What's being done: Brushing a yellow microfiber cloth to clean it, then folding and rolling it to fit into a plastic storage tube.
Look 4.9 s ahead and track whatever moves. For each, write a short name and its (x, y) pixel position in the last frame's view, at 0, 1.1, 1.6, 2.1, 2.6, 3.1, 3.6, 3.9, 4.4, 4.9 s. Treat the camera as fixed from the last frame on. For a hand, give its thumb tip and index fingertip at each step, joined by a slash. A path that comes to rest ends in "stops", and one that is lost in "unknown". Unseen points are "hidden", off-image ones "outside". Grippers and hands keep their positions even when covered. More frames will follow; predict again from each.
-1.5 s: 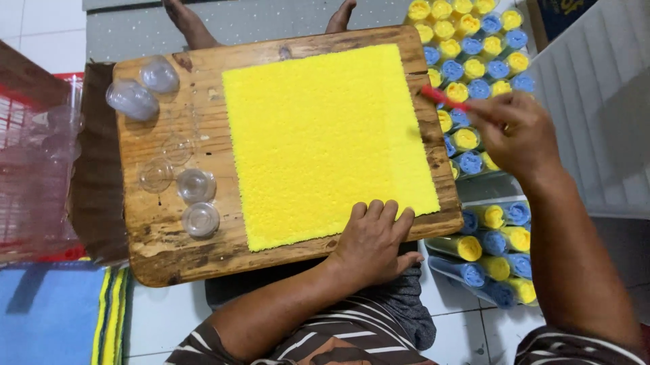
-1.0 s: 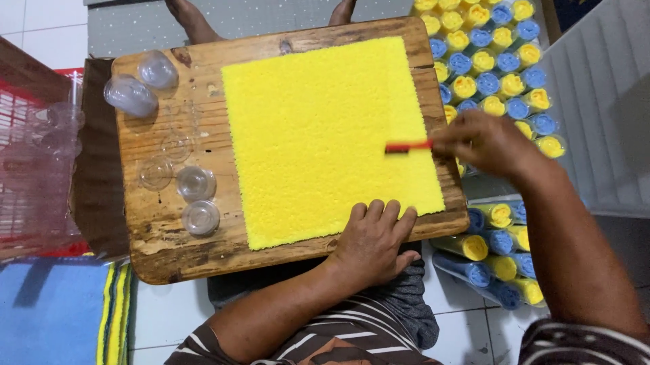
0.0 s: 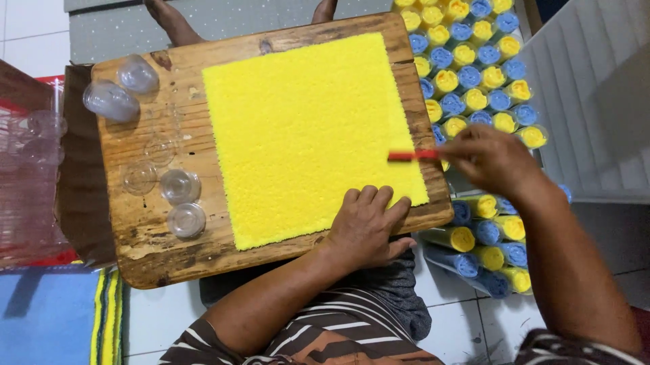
yellow microfiber cloth: (313, 140) (313, 140) (313, 140) (313, 140) (313, 140) (313, 140) (313, 140) (322, 137) (321, 154) (321, 151)
red brush with black bristles: (427, 155) (471, 182) (314, 212) (461, 182) (238, 149) (193, 155) (199, 160) stops
left hand: (414, 240)/(403, 199) (410, 241)/(406, 200) (289, 248)/(271, 216) (272, 255)/(247, 225) (268, 248)/(250, 233) (261, 249)/(249, 239) (249, 245)/(242, 238) (252, 246)/(247, 243) (258, 267)/(246, 256) (246, 258)/(241, 254)
right hand: (453, 157)/(439, 153) (482, 194)/(475, 186) (336, 225)/(319, 216) (469, 206)/(463, 192) (246, 167)/(228, 159) (189, 184)/(181, 176) (396, 212)/(396, 195) (410, 209)/(412, 200) (415, 237)/(412, 221) (419, 225)/(419, 217)

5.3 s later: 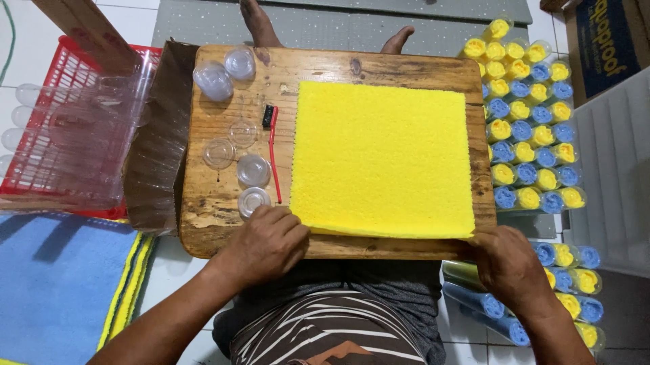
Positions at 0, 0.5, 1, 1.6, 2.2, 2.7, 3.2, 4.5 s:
yellow microfiber cloth: (382, 165) (388, 163) (389, 129) (388, 131) (384, 128) (370, 147) (376, 149) (378, 133)
left hand: (305, 239)/(301, 234) (305, 148)/(309, 142) (316, 92)/(320, 75) (317, 96)/(321, 85) (318, 39)/(325, 39) (401, 55)/(405, 46) (412, 60)/(424, 28) (403, 180)/(415, 173)
right hand: (470, 250)/(473, 238) (487, 172)/(482, 164) (467, 108)/(464, 85) (464, 114)/(463, 103) (488, 220)/(489, 205) (411, 218)/(411, 211) (418, 218)/(416, 209) (420, 223)/(414, 212)

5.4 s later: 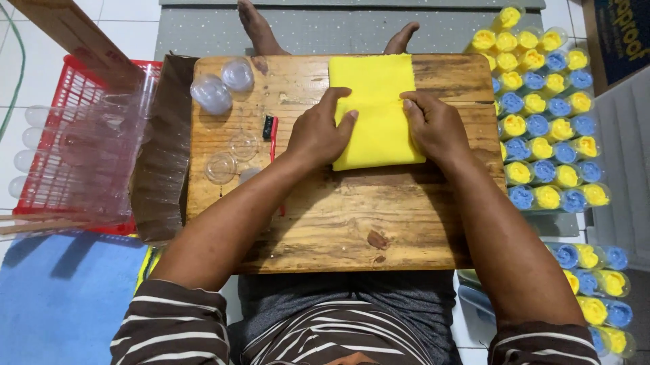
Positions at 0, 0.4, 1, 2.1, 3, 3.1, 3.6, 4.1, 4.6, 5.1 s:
yellow microfiber cloth: (376, 114) (375, 111) (375, 102) (385, 97) (385, 97) (385, 97) (385, 97) (382, 91) (390, 108) (393, 113)
clear plastic tube: hidden hidden hidden (58, 128) (34, 129) (84, 140) (295, 158) (306, 172) stops
left hand: (353, 117)/(348, 95) (358, 118)/(356, 101) (377, 182)/(378, 134) (53, 154)/(62, 142) (32, 160)/(35, 128) (96, 169)/(78, 129) (320, 197)/(313, 163) (369, 141)/(371, 118) (373, 138)/(368, 123) (364, 124)/(363, 115)
right hand: (409, 104)/(402, 98) (407, 108)/(405, 101) (371, 139)/(376, 110) (159, 133)/(136, 126) (87, 147)/(61, 142) (137, 160)/(118, 154) (319, 204)/(324, 204) (376, 127)/(374, 105) (391, 92)/(391, 72) (382, 77)/(389, 47)

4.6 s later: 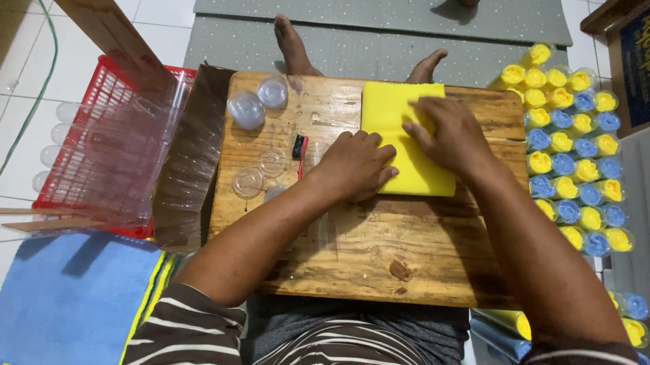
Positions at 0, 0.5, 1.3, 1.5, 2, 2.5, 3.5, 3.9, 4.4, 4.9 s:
yellow microfiber cloth: (407, 140) (409, 145) (402, 156) (408, 157) (408, 157) (407, 154) (408, 159) (412, 155) (410, 154) (406, 151)
left hand: (392, 171)/(387, 155) (384, 158)/(384, 148) (383, 145)/(382, 142) (379, 159)/(378, 159) (380, 193)/(384, 165) (383, 193)/(382, 168) (385, 167)/(391, 149) (388, 163)/(388, 162) (386, 173)/(388, 157) (386, 174)/(392, 152)
right hand: (412, 128)/(413, 109) (404, 113)/(411, 85) (427, 159)/(424, 149) (432, 173)/(432, 166) (422, 200)/(424, 175) (417, 194)/(421, 173) (433, 171)/(430, 160) (434, 163)/(433, 154) (414, 176)/(421, 153) (404, 173)/(410, 156)

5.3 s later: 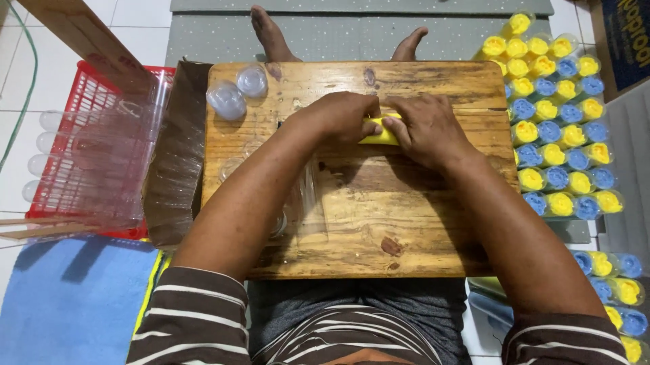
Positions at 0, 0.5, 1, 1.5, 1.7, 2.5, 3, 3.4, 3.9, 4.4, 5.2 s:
yellow microfiber cloth: (385, 130) (383, 131) (368, 138) (366, 141) (373, 140) (391, 115) (407, 106) (391, 113) (378, 114) (379, 121) (381, 119)
clear plastic tube: (307, 185) (307, 185) (307, 185) (307, 185) (302, 179) (310, 59) (325, 57) (322, 71) (307, 60) (310, 55) (316, 56)
left hand: (373, 132)/(370, 121) (372, 128)/(359, 125) (360, 155)/(356, 132) (345, 144)/(335, 128) (329, 160)/(298, 137) (314, 64)/(299, 34) (302, 50)/(306, 39) (300, 62)/(330, 55) (298, 57)/(299, 46) (303, 52)/(302, 39) (312, 51)/(312, 41)
right hand: (386, 121)/(388, 110) (390, 118)/(396, 118) (373, 142)/(372, 120) (366, 143)/(365, 125) (366, 144)/(363, 125) (396, 117)/(395, 93) (414, 109)/(422, 83) (396, 119)/(398, 98) (387, 121)/(387, 100) (385, 124)/(384, 107) (387, 117)/(377, 105)

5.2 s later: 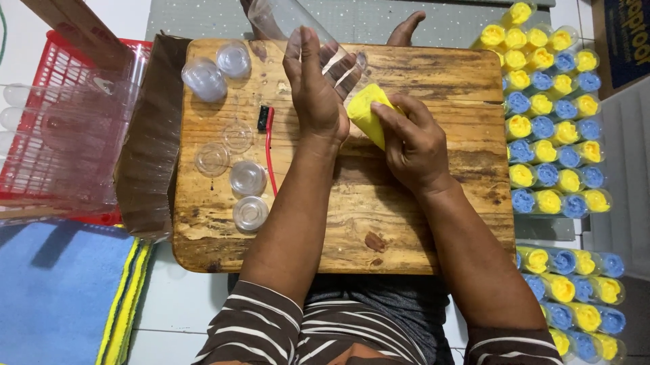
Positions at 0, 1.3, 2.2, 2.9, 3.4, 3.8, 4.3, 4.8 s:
clear plastic tube: (308, 47) (326, 45) (337, 43) (347, 50) (353, 54) (349, 49) (352, 49) (356, 55)
left hand: (303, 41)/(306, 27) (324, 46)/(323, 24) (337, 42)/(336, 30) (354, 46)/(340, 29) (362, 48)/(351, 28) (364, 46)/(337, 28) (369, 51)/(350, 32) (360, 58)/(361, 28)
right hand: (384, 117)/(375, 104) (374, 126)/(380, 106) (369, 138)/(395, 78) (351, 150)/(395, 78) (359, 152)/(391, 78) (358, 145)/(399, 79) (368, 147)/(404, 77) (364, 155)/(375, 94)

